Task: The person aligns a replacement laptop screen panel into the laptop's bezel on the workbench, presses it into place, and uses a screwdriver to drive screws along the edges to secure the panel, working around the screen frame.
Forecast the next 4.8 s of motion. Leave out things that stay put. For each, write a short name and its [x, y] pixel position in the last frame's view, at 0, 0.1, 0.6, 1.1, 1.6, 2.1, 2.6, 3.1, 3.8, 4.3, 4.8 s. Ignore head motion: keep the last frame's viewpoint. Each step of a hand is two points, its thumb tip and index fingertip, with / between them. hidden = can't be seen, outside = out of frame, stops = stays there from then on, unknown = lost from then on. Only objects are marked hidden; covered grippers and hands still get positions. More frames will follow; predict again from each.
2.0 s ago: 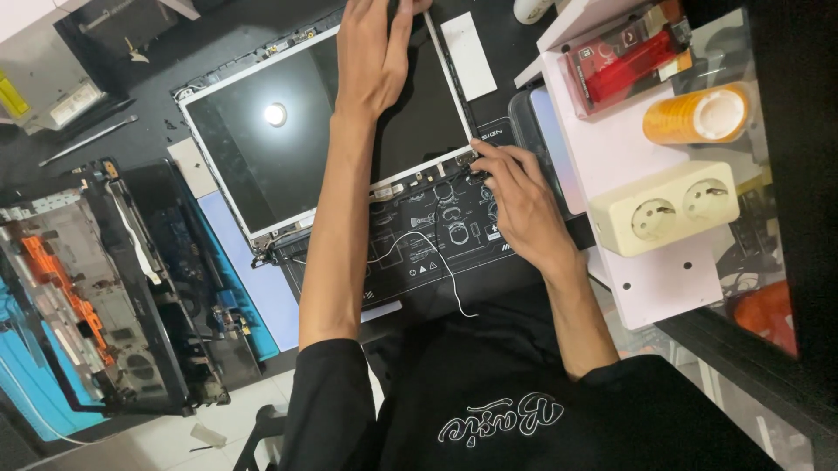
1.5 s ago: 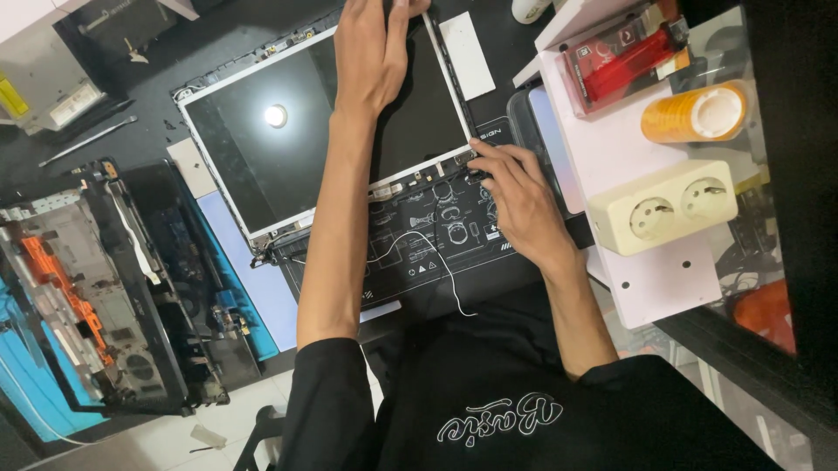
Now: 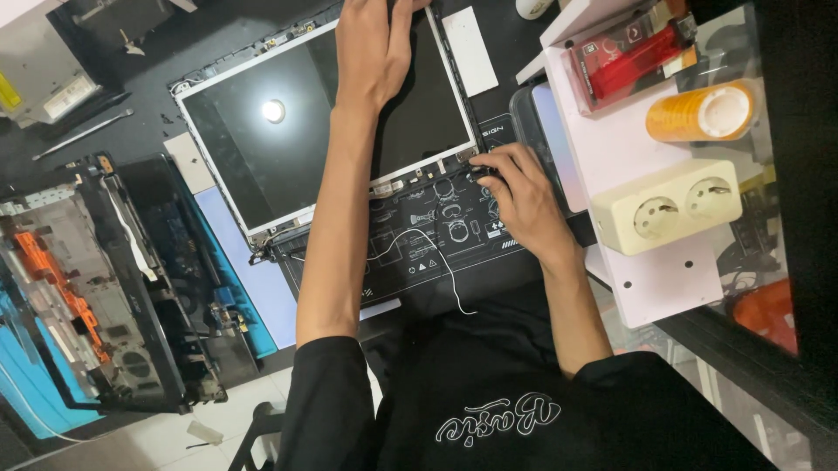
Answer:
black-handled screwdriver: hidden hidden hidden hidden hidden hidden hidden [416, 86] [442, 149] [442, 142] [443, 140]
left hand: outside outside outside/[415, 1] outside/[414, 1] outside/[413, 2] outside/[408, 0] outside/[402, 3] [418, 121]/[428, 125] [448, 186]/[443, 188] stops
right hand: [482, 177]/[477, 161] [481, 176]/[477, 161] [481, 177]/[477, 162] [479, 173]/[478, 161] [472, 182]/[472, 154] [470, 183]/[474, 151] [473, 179]/[477, 148] [475, 181]/[476, 147] [472, 183]/[475, 144] [480, 176]/[483, 160] [480, 177]/[482, 161]

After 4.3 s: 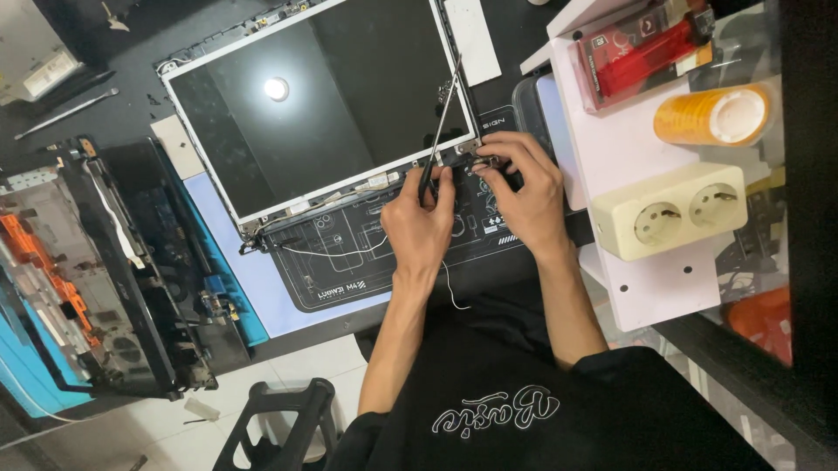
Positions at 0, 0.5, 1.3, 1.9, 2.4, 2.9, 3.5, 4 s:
black-handled screwdriver: [440, 131] [441, 129] [453, 141] [441, 141] [468, 136] stops
left hand: [445, 173]/[439, 175] [444, 172]/[437, 179] [459, 188]/[451, 193] [447, 180]/[443, 174] [461, 171]/[455, 152] stops
right hand: [478, 167]/[482, 150] [478, 168]/[481, 152] [471, 172]/[467, 141] [467, 172]/[463, 146] [476, 177]/[491, 110] [491, 139]/[490, 124] [480, 140]/[487, 129] [479, 128]/[487, 126]

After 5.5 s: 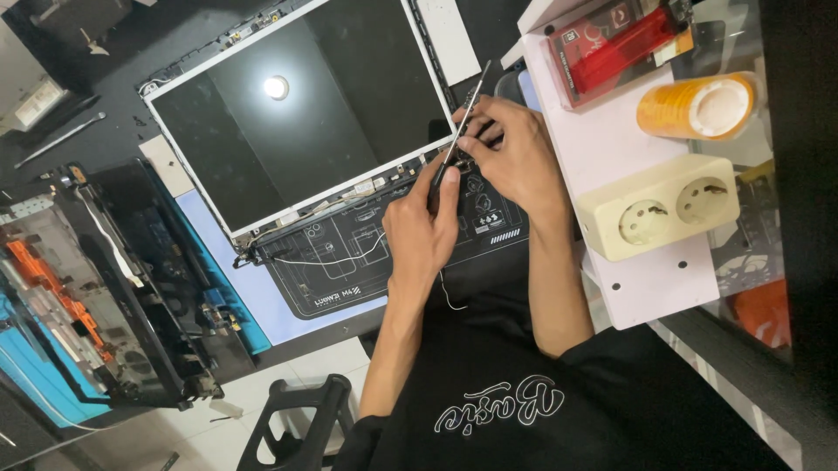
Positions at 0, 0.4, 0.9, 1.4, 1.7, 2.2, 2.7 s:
black-handled screwdriver: [457, 136] [449, 130] [325, 11] hidden hidden hidden hidden
left hand: [452, 171]/[445, 148] [446, 167]/[445, 147] [357, 18]/[350, 48] outside outside outside outside
right hand: [464, 141]/[460, 117] [468, 131]/[459, 123] [456, 139]/[453, 121] [455, 139]/[451, 120] [454, 138]/[453, 122] [418, 63]/[419, 8] [395, 23]/outside

